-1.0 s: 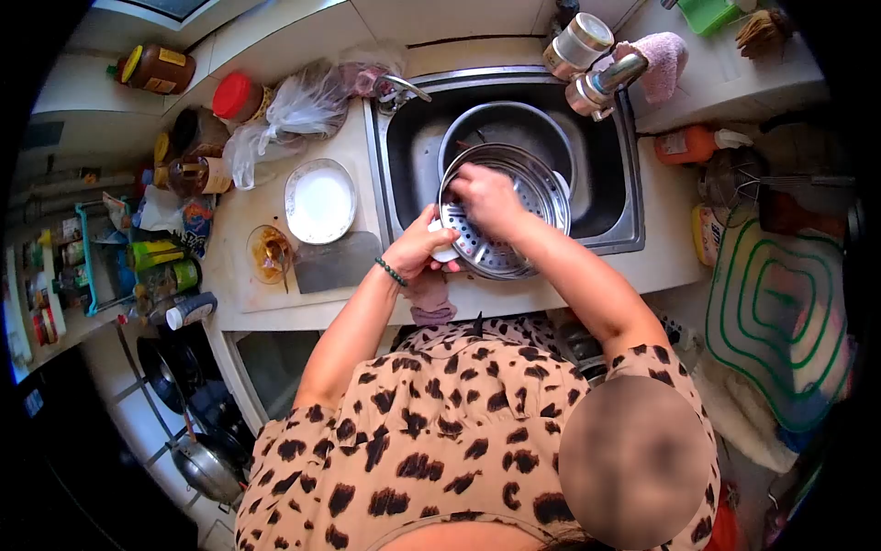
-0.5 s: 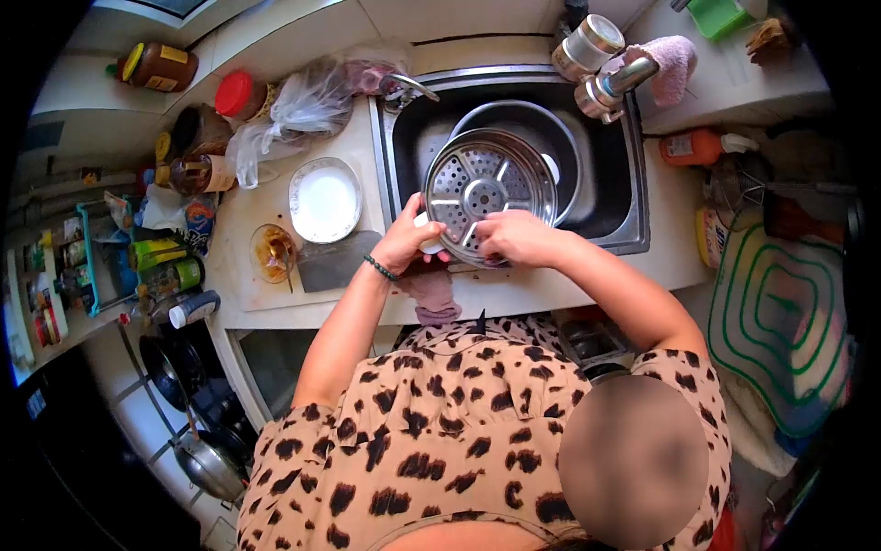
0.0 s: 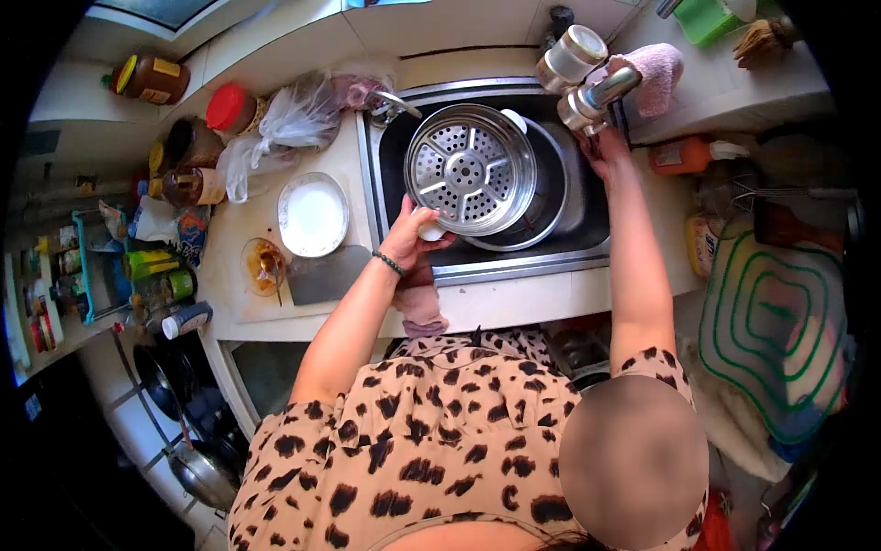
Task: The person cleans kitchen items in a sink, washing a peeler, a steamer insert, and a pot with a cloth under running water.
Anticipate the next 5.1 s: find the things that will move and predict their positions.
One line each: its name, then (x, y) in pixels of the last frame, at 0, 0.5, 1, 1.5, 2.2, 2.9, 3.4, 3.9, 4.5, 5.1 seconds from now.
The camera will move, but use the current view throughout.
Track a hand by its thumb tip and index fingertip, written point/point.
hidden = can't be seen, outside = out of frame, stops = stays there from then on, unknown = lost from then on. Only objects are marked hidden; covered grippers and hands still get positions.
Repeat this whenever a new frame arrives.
perforated steel steamer insert: (468, 171) (514, 168) (508, 176) (526, 157) (517, 157) (490, 165) (474, 171) (478, 187) (425, 193) (440, 196)
left hand: (437, 212)/(431, 194) (477, 198)/(476, 182) (478, 207)/(470, 191) (496, 188)/(488, 176) (481, 194)/(480, 172) (472, 220)/(454, 177) (444, 211)/(461, 187) (440, 227)/(462, 207) (413, 242)/(399, 225) (411, 246)/(407, 226)
right hand: (591, 112)/(585, 119) (594, 81)/(576, 80) (535, 172)/(536, 170) (517, 154)/(513, 147) (579, 140)/(576, 124) (582, 147)/(584, 147) (556, 157)/(555, 170) (562, 174)/(562, 161) (539, 180)/(537, 168) (511, 196)/(509, 185)

